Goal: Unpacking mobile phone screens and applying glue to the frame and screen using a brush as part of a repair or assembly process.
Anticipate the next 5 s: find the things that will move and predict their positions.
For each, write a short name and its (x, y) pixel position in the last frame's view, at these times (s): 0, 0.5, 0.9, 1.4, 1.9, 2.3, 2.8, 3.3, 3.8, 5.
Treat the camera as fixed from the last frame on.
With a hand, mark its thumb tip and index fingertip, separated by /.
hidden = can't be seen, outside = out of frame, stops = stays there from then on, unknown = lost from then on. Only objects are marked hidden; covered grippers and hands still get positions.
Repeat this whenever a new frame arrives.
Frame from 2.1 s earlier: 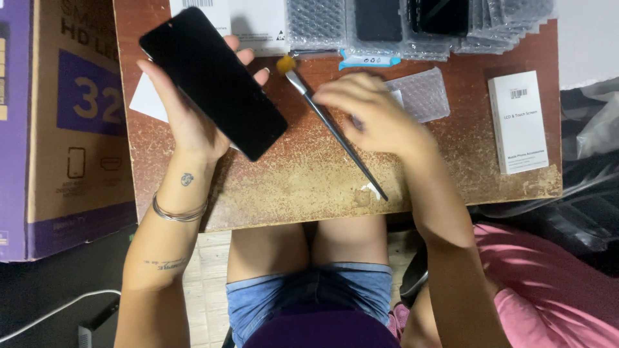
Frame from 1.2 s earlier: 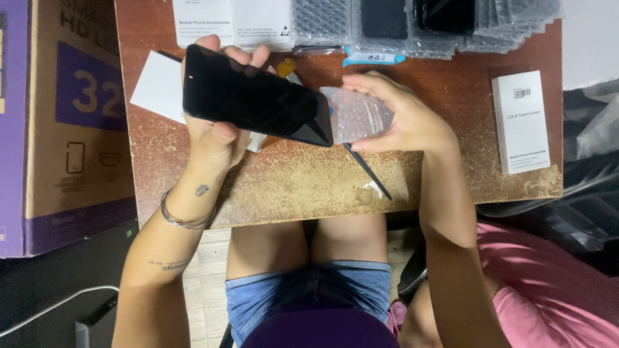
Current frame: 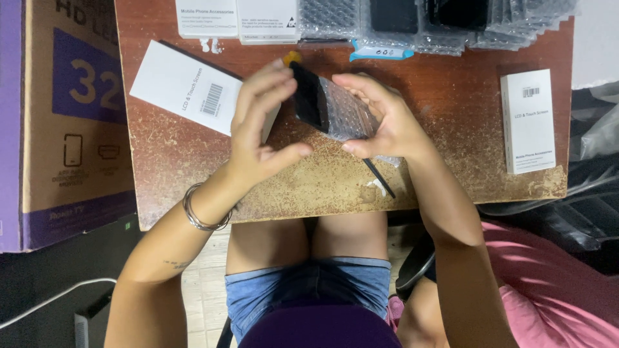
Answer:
black phone screen: (334, 108) (368, 95) (390, 100) (392, 85) (407, 82) (382, 119) (418, 89) (411, 89) (392, 99) (368, 173)
bubble wrap sleeve: (350, 116) (365, 99) (393, 97) (395, 82) (411, 80) (383, 115) (423, 86) (415, 86) (395, 97) (369, 172)
white LCD screen box: (198, 91) (198, 91) (236, 112) (263, 123) (272, 127) (305, 146) (272, 117) (266, 112) (276, 122) (268, 96)
left hand: (308, 152)/(294, 85) (257, 152)/(275, 70) (272, 148)/(274, 72) (297, 157)/(305, 89) (301, 166)/(315, 97) (296, 196)/(350, 163) (310, 146)/(312, 78) (314, 135)/(297, 69) (310, 160)/(326, 95) (311, 118)/(284, 63)
right hand: (344, 146)/(337, 79) (358, 127)/(371, 48) (422, 59)/(431, 41) (434, 45)/(458, 52) (451, 41)/(473, 50) (380, 64)/(388, 60) (470, 57)/(492, 62) (456, 53)/(477, 55) (412, 60)/(436, 55) (343, 162)/(327, 114)

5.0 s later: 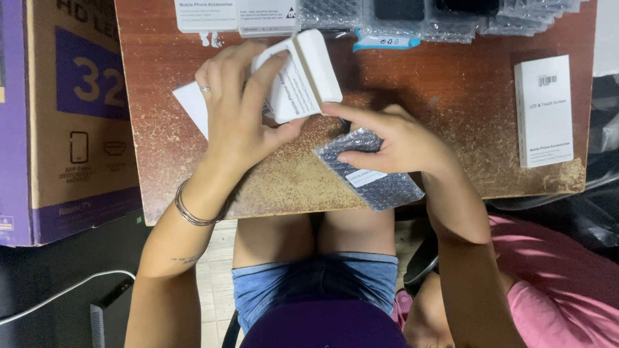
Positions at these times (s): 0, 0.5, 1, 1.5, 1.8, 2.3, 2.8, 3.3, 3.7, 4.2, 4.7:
black phone screen: (370, 168) (364, 173) (413, 86) (421, 79) (422, 73) (408, 80) hidden hidden hidden hidden hidden
bubble wrap sleeve: (370, 168) (364, 173) (415, 83) (423, 77) (424, 70) (411, 77) (333, 85) hidden hidden hidden hidden
white LCD screen box: (261, 91) (269, 84) (267, 112) (277, 120) (286, 129) (296, 132) (286, 109) (299, 109) (296, 122) (315, 137) (320, 134)
left hand: (309, 113)/(280, 56) (312, 112)/(263, 47) (324, 143)/(318, 88) (322, 151)/(323, 93) (333, 159)/(331, 101) (344, 157)/(333, 101) (330, 133)/(298, 84) (333, 146)/(264, 75) (336, 155)/(259, 92) (347, 172)/(289, 103) (352, 160)/(324, 110)
right hand: (345, 157)/(328, 108) (351, 164)/(353, 77) (455, 44)/(493, 10) (468, 30)/(485, 3) (477, 27)/(503, 5) (459, 34)/(475, 23) (340, 118)/(331, 85) (321, 158)/(358, 96) (343, 151)/(350, 141) (361, 160)/(389, 137) (359, 123)/(359, 112)

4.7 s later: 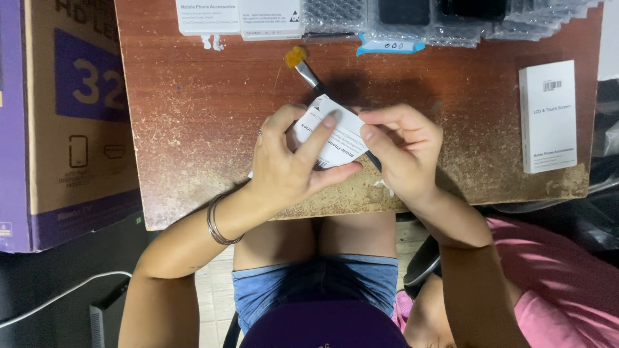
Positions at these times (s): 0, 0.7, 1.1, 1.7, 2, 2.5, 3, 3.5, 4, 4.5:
white LCD screen box: (324, 140) (325, 141) (321, 144) (318, 149) (308, 145) (305, 141) (326, 133) (325, 84) (304, 90) (309, 97)
left hand: (357, 167)/(329, 117) (353, 161)/(328, 118) (346, 162)/(323, 112) (346, 186)/(317, 123) (340, 170)/(308, 117) (344, 166)/(317, 121) (348, 175)/(309, 102) (327, 152)/(305, 87) (281, 103)/(259, 46) (294, 135)/(248, 68)
right hand: (364, 130)/(365, 119) (352, 141)/(359, 116) (343, 154)/(353, 128) (335, 180)/(354, 145) (344, 165)/(352, 140) (322, 182)/(347, 151) (358, 144)/(376, 132) (355, 138)/(374, 68) (348, 196)/(344, 88) (325, 190)/(359, 113)

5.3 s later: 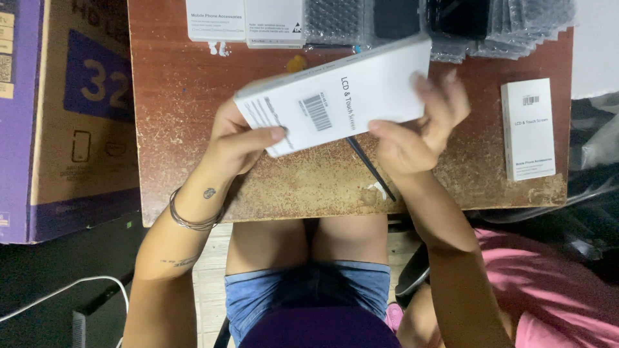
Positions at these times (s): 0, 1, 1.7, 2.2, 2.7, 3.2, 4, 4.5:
white LCD screen box: (334, 97) (331, 73) (331, 73) (302, 52) (327, 63) (332, 65) (348, 85) (461, 119)
white LCD screen box: (529, 129) (529, 129) (529, 129) (532, 121) (535, 109) (542, 111) (534, 119) (534, 119)
left hand: (279, 133)/(288, 88) (324, 150)/(279, 68) (326, 148)/(279, 73) (314, 130)/(252, 58) (322, 133)/(279, 67) (323, 136)/(284, 72) (333, 155)/(299, 82) (284, 76)/(257, 17)
right hand: (372, 108)/(373, 118) (332, 143)/(369, 77) (331, 140)/(371, 72) (506, 147)/(599, 128) (505, 139)/(572, 141) (508, 139)/(581, 147) (425, 161)/(494, 135) (424, 155)/(471, 124)

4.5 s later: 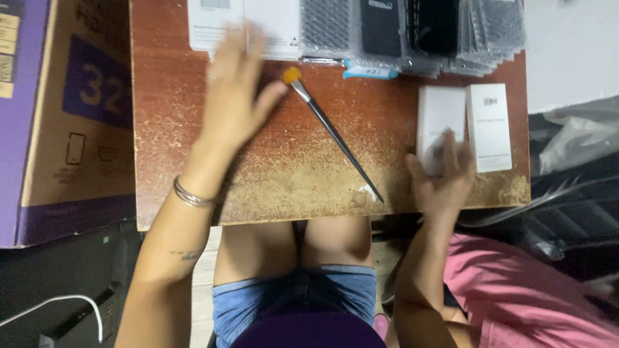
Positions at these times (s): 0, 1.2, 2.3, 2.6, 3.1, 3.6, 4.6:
white LCD screen box: (441, 128) (464, 137) stops
white LCD screen box: (213, 17) (166, 16) (314, 67) (301, 65) (276, 66) (308, 62) (242, 113)
left hand: (284, 85)/(264, 31) (148, 47)/(168, 25) (264, 77)/(255, 64) (250, 73)/(237, 60) (211, 66)/(204, 47) (274, 7)/outside (249, 85)/(221, 39)
right hand: (410, 159)/(450, 131) (346, 152)/(349, 132) (370, 63)/(381, 55) (366, 70)/(381, 67) (381, 83)/(353, 69) (325, 113)/(310, 93) (368, 77)/(369, 71)

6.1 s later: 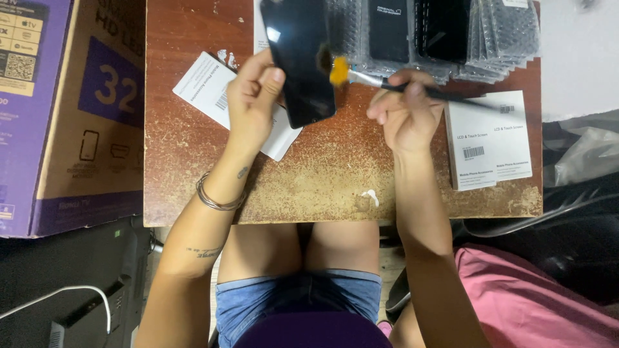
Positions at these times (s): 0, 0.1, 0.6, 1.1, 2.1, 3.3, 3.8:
black phone screen: (299, 58) (312, 66) (296, 92) (306, 101) (302, 96) (281, 75) (299, 97)
black brush with yellow bristles: (421, 91) (426, 92) (383, 129) (418, 108) (416, 107) (390, 140) (414, 118)
left hand: (280, 71)/(286, 48) (292, 79)/(295, 52) (292, 72)/(313, 62) (307, 87)/(315, 62) (307, 78)/(314, 65) (273, 57)/(285, 51) (296, 84)/(327, 66)
right hand: (412, 85)/(393, 83) (421, 78)/(407, 82) (359, 117)/(360, 103) (404, 95)/(399, 105) (390, 90)/(378, 84) (341, 129)/(329, 123) (377, 98)/(364, 90)

